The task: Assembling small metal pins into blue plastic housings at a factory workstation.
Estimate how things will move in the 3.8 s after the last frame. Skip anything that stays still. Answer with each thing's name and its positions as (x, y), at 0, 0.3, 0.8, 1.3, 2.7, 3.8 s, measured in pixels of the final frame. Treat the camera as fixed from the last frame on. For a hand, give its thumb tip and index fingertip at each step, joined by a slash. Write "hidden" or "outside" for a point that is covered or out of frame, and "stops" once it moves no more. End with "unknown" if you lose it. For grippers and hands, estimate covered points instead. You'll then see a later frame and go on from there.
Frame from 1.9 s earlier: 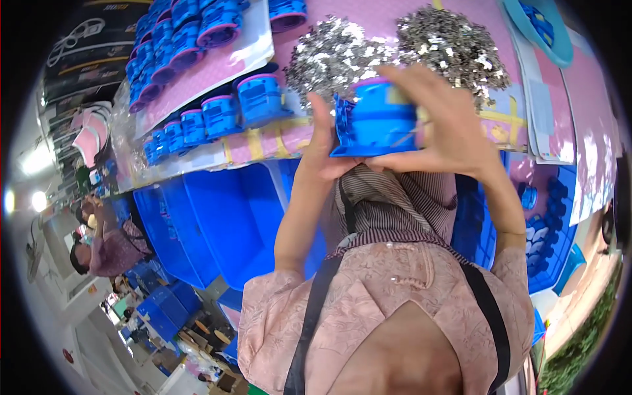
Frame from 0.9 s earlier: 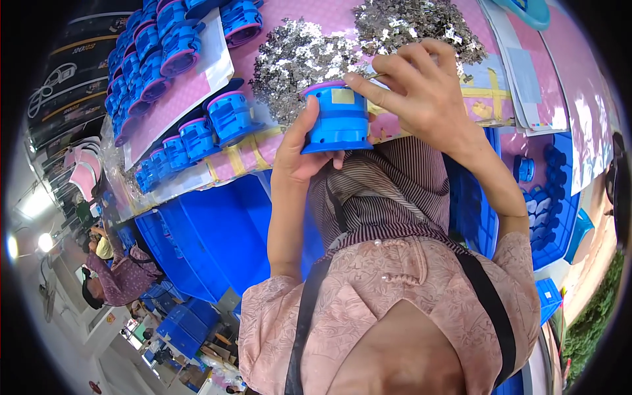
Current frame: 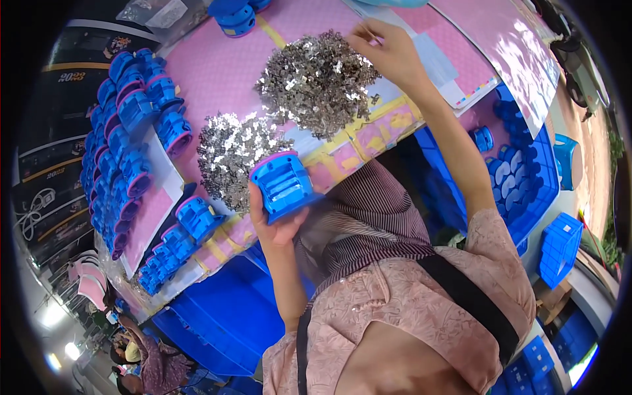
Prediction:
blue plastic housing with pink rim: (283, 185) (297, 184) (299, 180) (281, 190) (250, 196) (258, 197)
thin metal pick tool: (374, 37) (393, 65) (354, 156) hidden hidden hidden
left hand: (241, 185)/(285, 160) (255, 178)/(303, 156) (271, 176)/(299, 155) (273, 186)/(270, 158) (232, 202)/(245, 167) (281, 188)/(243, 171)
right hand: (348, 39)/(350, 35) (389, 70)/(391, 63) (334, 144)/(338, 141) (312, 167)/(304, 161) (268, 150)/(265, 144) (276, 163)/(276, 157)

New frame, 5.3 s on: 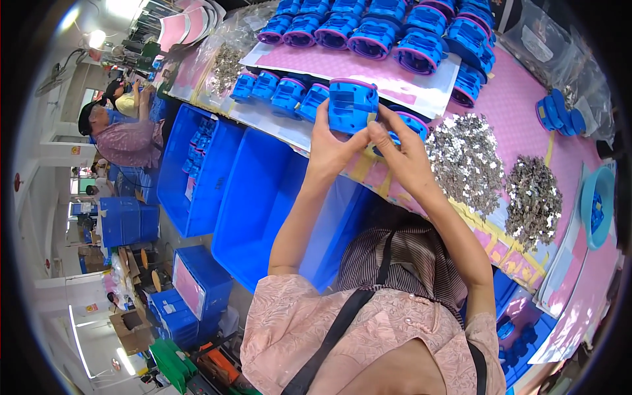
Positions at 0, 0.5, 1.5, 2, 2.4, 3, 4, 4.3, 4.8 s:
blue plastic housing with pink rim: (353, 107) (260, 54) (274, 49) stops
blue plastic housing with pink rim: (553, 113) (553, 113) (559, 114) (494, 201) (483, 213) (482, 216) (478, 204) (475, 192) (472, 190)
thin metal pick tool: hidden hidden hidden hidden (517, 205) hidden (482, 234) hidden hidden
left hand: (374, 127)/(340, 98) (271, 63)/(241, 60) (427, 135)/(430, 120) (476, 183)/(480, 165) (469, 179)/(478, 190) (466, 176)/(481, 192) (470, 172)/(471, 180) (468, 169)/(459, 158) (450, 159)/(460, 157)
right hand: (371, 128)/(378, 103) (366, 152)/(364, 140) (549, 106)/(561, 104) (507, 199)/(507, 176) (506, 214)/(511, 188) (549, 203)/(547, 201) (474, 227)/(481, 237) (486, 214)/(487, 208) (488, 210)/(483, 202)

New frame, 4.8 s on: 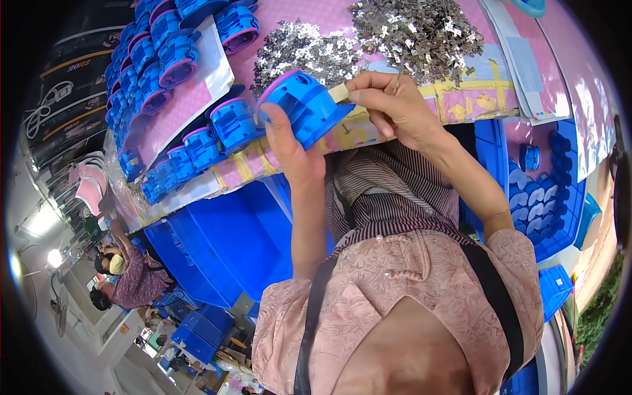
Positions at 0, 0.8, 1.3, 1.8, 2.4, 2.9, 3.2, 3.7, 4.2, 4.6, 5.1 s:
blue plastic housing with pink rim: (304, 109) (342, 121) (319, 122) (323, 118) (321, 116) (319, 120) (322, 122) (327, 122) (308, 117) (309, 117) (318, 118)
thin metal pick tool: hidden hidden hidden (391, 82) (395, 88) (400, 94) (403, 99) (375, 81) (353, 69) (404, 60) (409, 71)
left hand: (261, 109)/(283, 86) (269, 122)/(337, 105) (277, 119)/(337, 94) (312, 114)/(335, 89) (312, 108)/(328, 88) (314, 111)/(329, 96) (318, 113)/(327, 97) (340, 127)/(322, 89) (305, 112)/(316, 91) (302, 111)/(319, 91) (297, 118)/(330, 85)
right hand: (354, 97)/(347, 94) (354, 159)/(337, 77) (378, 64)/(374, 60) (391, 66)/(389, 60) (364, 82)/(367, 78) (361, 107)/(357, 100) (360, 109)/(352, 100) (362, 113)/(355, 107) (349, 67)/(348, 60) (372, 70)/(366, 69) (365, 78)/(360, 67)

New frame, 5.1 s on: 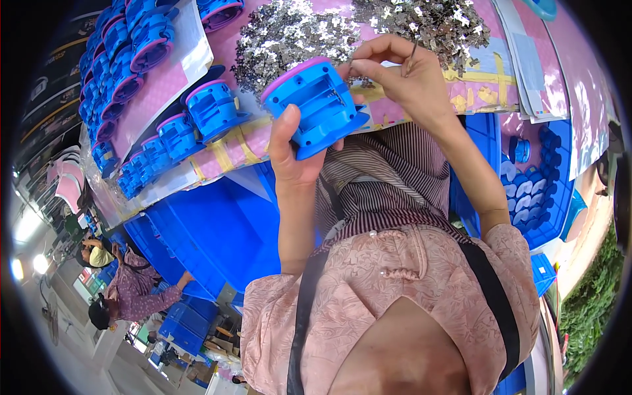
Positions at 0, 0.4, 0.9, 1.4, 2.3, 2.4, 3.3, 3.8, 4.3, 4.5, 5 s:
blue plastic housing with pink rim: (314, 107) (309, 104) (320, 108) (281, 117) (116, 143) (118, 128) (110, 148) stops
blue plastic housing with pink rim: hidden hidden hidden hidden hidden hidden hidden (245, 123) (248, 203) (253, 184) (290, 133)
thin metal pick tool: (411, 56) (403, 47) (383, 64) hidden hidden hidden hidden hidden hidden hidden hidden
left hand: (284, 105)/(321, 67) (299, 97)/(307, 74) (328, 105)/(306, 75) (275, 118)/(270, 85) (118, 138)/(107, 155) (123, 121)/(107, 138) (334, 68)/(301, 44) (215, 111)/(263, 62) (248, 123)/(286, 90) (238, 122)/(281, 91) (244, 105)/(299, 80)
right hand: (361, 61)/(356, 48) (353, 59)/(349, 53) (339, 82)/(341, 77) (325, 99)/(310, 85) (320, 123)/(320, 122) (328, 118)/(327, 117) unknown

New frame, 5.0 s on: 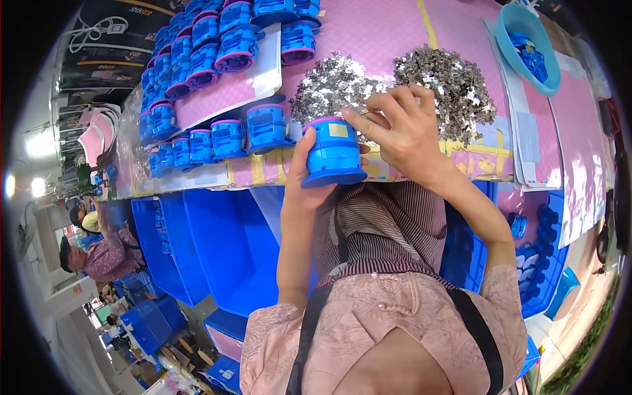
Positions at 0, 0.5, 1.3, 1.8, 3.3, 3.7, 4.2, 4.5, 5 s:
blue plastic housing with pink rim: (333, 151) (357, 148) (354, 145) (325, 136) (348, 142) (333, 130) (329, 118) (336, 123) (345, 128)
thin metal pick tool: hidden hidden (381, 162) hidden (358, 160) (366, 82) hidden hidden hidden
left hand: (298, 127)/(342, 124) (312, 125)/(345, 122) (331, 126)/(344, 127) (310, 127)/(316, 123) (320, 142)/(331, 129) (302, 135)/(348, 117) (318, 118)/(332, 106) (327, 122)/(330, 107) (342, 133)/(334, 114)
right hand: (374, 118)/(344, 110) (360, 148)/(366, 128) (365, 168)/(385, 174) (360, 144)/(359, 135) (353, 173)/(353, 102) (362, 80)/(367, 77) (364, 96)/(361, 93) (365, 103)/(364, 102) (354, 119)/(358, 115)

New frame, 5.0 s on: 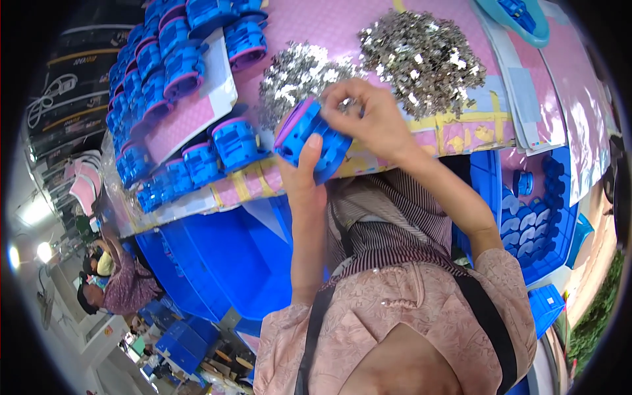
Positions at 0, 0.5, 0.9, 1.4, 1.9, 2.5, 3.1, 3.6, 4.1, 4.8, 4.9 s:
blue plastic housing with pink rim: (313, 139) (308, 139) (320, 138) (318, 142) (313, 145) (311, 153) (308, 165) (308, 169) (319, 166) stops
thin metal pick tool: hidden (367, 71) (372, 80) (379, 94) (386, 110) (393, 109) (376, 151) (367, 167) (348, 182) (398, 145) (397, 148)
left hand: (315, 137)/(304, 113) (300, 133)/(304, 113) (313, 135)/(321, 111) (309, 139)/(317, 119) (307, 143)/(310, 119) (311, 153)/(305, 121) (312, 169)/(300, 130) (321, 174)/(301, 133) (338, 167)/(307, 133) (315, 163)/(314, 136) (316, 164)/(314, 137)
right hand: (326, 115)/(331, 109) (358, 81)/(360, 74) (362, 92)/(360, 87) (351, 119)/(350, 112) (346, 123)/(341, 116) (347, 124)/(344, 116) (338, 153)/(334, 144) (345, 148)/(332, 145) (363, 150)/(343, 140) (354, 147)/(346, 129) (354, 148)/(348, 129)

